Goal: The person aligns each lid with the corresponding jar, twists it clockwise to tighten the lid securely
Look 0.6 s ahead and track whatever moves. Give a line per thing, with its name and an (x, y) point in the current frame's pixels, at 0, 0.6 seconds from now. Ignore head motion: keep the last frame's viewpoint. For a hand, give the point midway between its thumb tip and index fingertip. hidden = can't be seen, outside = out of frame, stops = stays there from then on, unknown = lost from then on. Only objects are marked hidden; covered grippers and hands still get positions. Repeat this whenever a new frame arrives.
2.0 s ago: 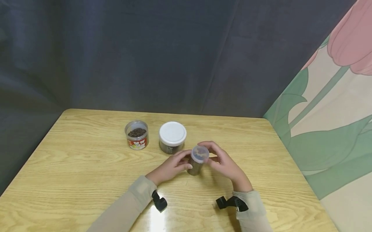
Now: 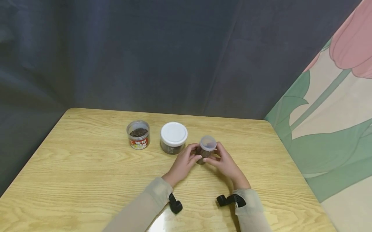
small clear jar with brown contents: (205, 153) (206, 143)
small translucent round lid: (208, 143) (209, 132)
left hand: (205, 150) (206, 140)
right hand: (210, 152) (211, 142)

